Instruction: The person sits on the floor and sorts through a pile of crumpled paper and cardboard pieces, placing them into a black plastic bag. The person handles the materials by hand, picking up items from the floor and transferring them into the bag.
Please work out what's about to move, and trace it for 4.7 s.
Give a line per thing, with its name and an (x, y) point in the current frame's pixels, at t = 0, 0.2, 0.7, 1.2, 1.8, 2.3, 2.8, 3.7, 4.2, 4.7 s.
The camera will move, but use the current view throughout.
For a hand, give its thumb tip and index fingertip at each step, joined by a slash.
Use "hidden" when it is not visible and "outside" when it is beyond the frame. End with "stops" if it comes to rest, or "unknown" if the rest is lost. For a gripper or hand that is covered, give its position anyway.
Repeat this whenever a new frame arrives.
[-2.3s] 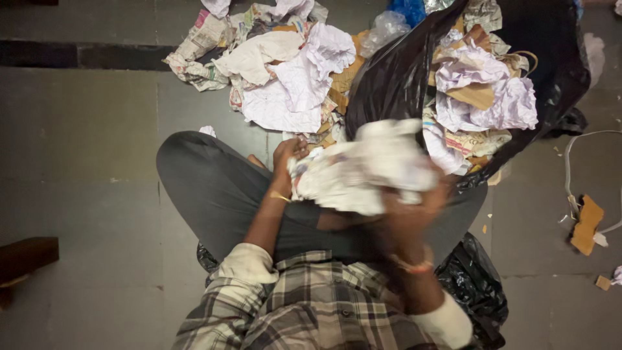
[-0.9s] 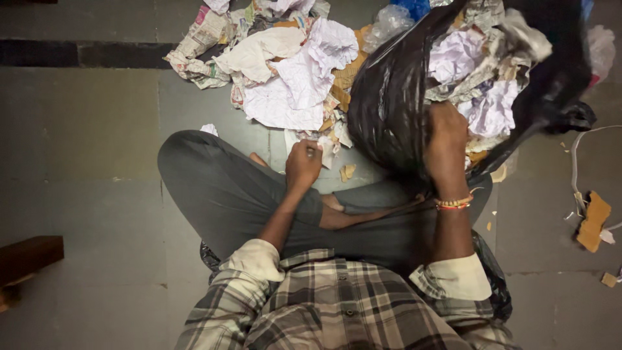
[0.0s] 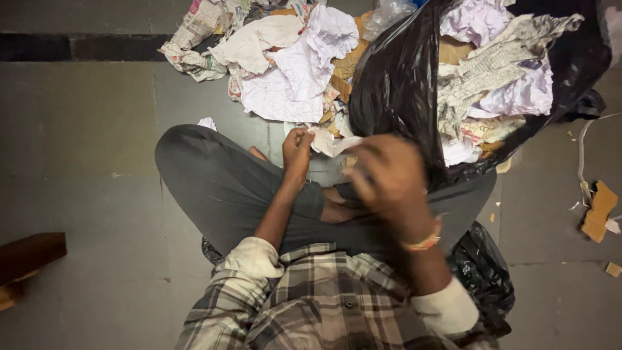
beige paper scrap: (330, 143) (324, 148) (341, 171) (332, 176) (415, 160) (614, 38) (522, 79) stops
small white paper wad: hidden hidden (337, 151) (337, 151) (338, 144) (346, 150) (335, 143) (580, 29) (518, 5) hidden
left hand: (311, 133)/(312, 136) (312, 136)/(314, 139) (295, 130)/(294, 128) (313, 138)/(313, 131) (337, 159)/(344, 147) (339, 164)/(343, 156) (336, 148)/(336, 134) (326, 147)/(317, 124) (312, 156)/(314, 137) (313, 149)/(313, 142)
right hand: (351, 171)/(359, 153) (331, 168)/(327, 148) (348, 176)/(345, 166) (348, 173)/(341, 167) (421, 155)/(431, 147) (565, 71)/(574, 76) (520, 87)/(589, 65) (549, 62)/(596, 28) (417, 151)/(416, 148) (336, 163)/(337, 154)

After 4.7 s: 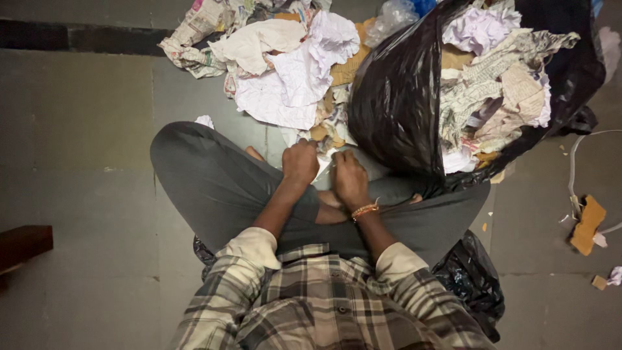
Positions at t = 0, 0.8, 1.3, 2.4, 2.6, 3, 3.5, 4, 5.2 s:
black plastic bag: (465, 87) (465, 87) (465, 87) (465, 87) (458, 84) (461, 85) (458, 83) (451, 90) (476, 75)
bunch of newspaper scraps: (319, 156) (321, 146) (569, 108) (516, 1) stops
left hand: (312, 152)/(313, 145) (304, 138)/(308, 137) (301, 138)/(296, 136) (314, 164)/(318, 141) (313, 165)/(317, 143) (315, 164)/(317, 143) (316, 163)/(320, 153) (318, 162)/(321, 154) (309, 154)/(316, 143)
right hand: (335, 167)/(336, 158) (322, 155)/(326, 147) (546, 155)/(555, 136) (565, 15)/outside (546, 4)/outside (590, 7)/outside (564, 41)/(560, 13) (500, 58)/(486, 56) (412, 153)/(435, 138)

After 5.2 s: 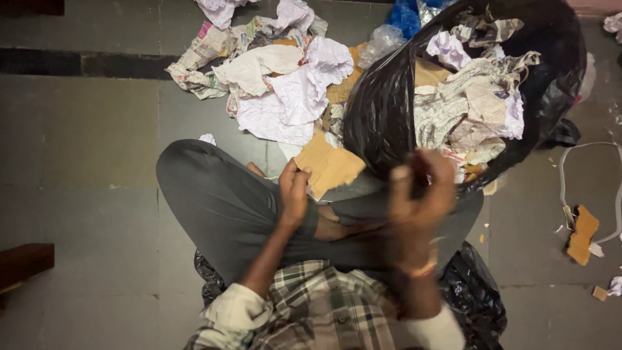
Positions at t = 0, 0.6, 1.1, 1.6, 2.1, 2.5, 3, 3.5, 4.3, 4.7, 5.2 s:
large torn cardboard piece: (328, 165) (397, 134) (483, 95) stops
small torn cardboard piece: hidden (326, 157) (330, 162) (328, 179) (368, 167) (487, 118) (479, 120) stops
crumpled white paper: (294, 15) (294, 15) (294, 15) (294, 15) (294, 15) (294, 15) (294, 15) (294, 5) (272, 65) (293, 46) (349, 74)
small crumpled newspaper piece: hidden hidden hidden hidden hidden hidden hidden hidden (209, 62) (225, 59) (220, 71)
long newspaper sheet with red print: (198, 61) (198, 61) (198, 61) (198, 61) (198, 61) (198, 61) (187, 59) (175, 49) (167, 79) stops
left hand: (308, 171)/(315, 159) (339, 170)/(337, 162) (331, 180)/(335, 171) (335, 174)/(327, 172) (311, 171)/(319, 171) (256, 116)/(257, 116) (231, 42)/(201, 22) (246, 40)/(217, 15) (263, 64)/(255, 51) (242, 54)/(238, 47) (235, 66)/(230, 54)
right hand: (407, 170)/(429, 155) (539, 140)/(578, 125) (429, 167)/(436, 166) (339, 201)/(348, 182) (378, 188)/(384, 182) (461, 144)/(474, 135) (323, 128)/(335, 108) (283, 25)/(308, 2) (271, 88)/(286, 72) (301, 73)/(313, 67) (351, 124)/(349, 110)

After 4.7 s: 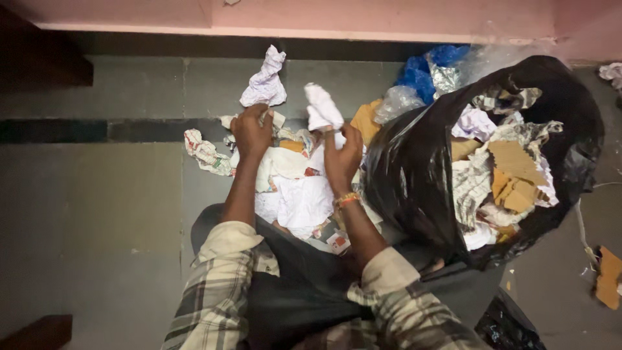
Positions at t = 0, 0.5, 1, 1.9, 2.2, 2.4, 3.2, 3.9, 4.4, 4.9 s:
crumpled white paper: (323, 109) (403, 155) outside (601, 150) stops
small crumpled newspaper piece: (255, 120) (253, 134) (290, 161) (419, 204) (545, 174) (511, 184) stops
long newspaper sheet with red print: (206, 153) (206, 153) (206, 153) (206, 153) (206, 153) (206, 137) (275, 153) (388, 209) (500, 192) outside
left hand: (270, 114)/(267, 108) (267, 128)/(262, 117) (291, 169)/(292, 153) (343, 203)/(343, 178) (237, 134)/(224, 122) (216, 129)/(195, 127) (260, 149)/(252, 137) (379, 235)/(358, 183) (384, 235)/(384, 215) (344, 215)/(343, 198)
right hand: (330, 132)/(340, 125) (397, 191)/(392, 176) (567, 194)/(583, 184) (422, 226)/(422, 210) (509, 190)/(532, 175) (504, 203)/(524, 190) (399, 221)/(405, 211) (413, 218)/(423, 202) unknown

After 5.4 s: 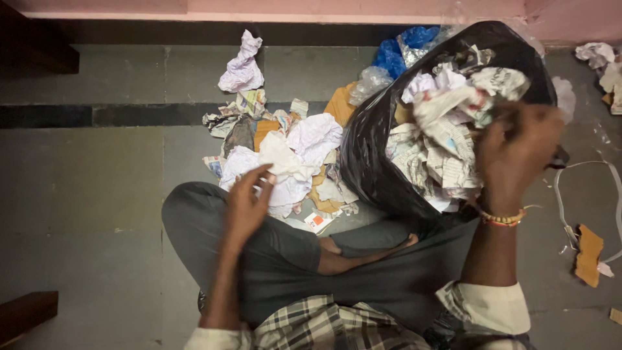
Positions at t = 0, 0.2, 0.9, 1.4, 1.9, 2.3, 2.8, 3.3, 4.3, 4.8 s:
black plastic bag: (447, 124) (443, 125) (424, 129) (435, 131) (424, 123) (441, 120) (441, 120) (443, 126) (415, 132) (437, 124)
long newspaper sheet with red print: (462, 107) (472, 92) (490, 85) (446, 133) (470, 109) (470, 109) (470, 109) (470, 109) hidden hidden
twisted white paper: (242, 66) (242, 66) (232, 67) (222, 73) (231, 83) (309, 137) (557, 136) (459, 107) (444, 121) (444, 95)
left hand: (273, 179)/(270, 164) (237, 142)/(232, 132) (235, 108)/(231, 86) (231, 105)/(230, 106) (234, 111)/(220, 95) (298, 174)/(291, 156) (418, 195)/(419, 171) (399, 85)/(387, 82) (394, 125)/(408, 107) (383, 91)/(386, 74)
right hand: (504, 125)/(502, 117) (480, 122)/(490, 118) (511, 93)/(559, 61) (424, 157)/(440, 133) (493, 132)/(501, 110) (405, 183)/(427, 157) (587, 175)/(612, 170) (389, 140)/(430, 107) (393, 117)/(401, 110) (426, 96)/(445, 82)

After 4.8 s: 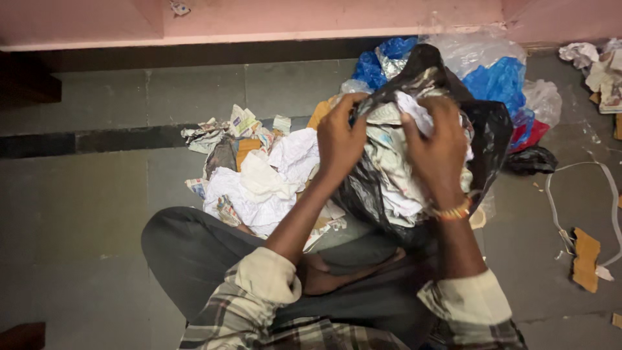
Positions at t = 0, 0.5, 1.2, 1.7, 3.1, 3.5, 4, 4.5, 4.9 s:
off-white tissue paper: (262, 175) (262, 175) (285, 194) (335, 250) (430, 161) (418, 203) stops
wrinkled white paper sheet: (262, 209) (262, 209) (262, 209) (269, 208) (279, 210) (279, 211) (361, 228) (415, 174) (392, 170)
left hand: (363, 112)/(365, 95) (250, 152)/(233, 140) (276, 199)/(265, 173) (261, 188)/(254, 181) (263, 196)/(260, 191) (259, 198)/(256, 194) (323, 208)/(320, 192) (391, 205)/(363, 184) (373, 205)/(371, 199)
right hand: (404, 116)/(421, 101) (381, 241)/(381, 239) (303, 214)/(301, 199) (363, 253)/(366, 245) (415, 161)/(439, 138) (457, 199)/(485, 175) (383, 219)/(406, 200) (406, 184)/(420, 151) (381, 179)/(384, 155)

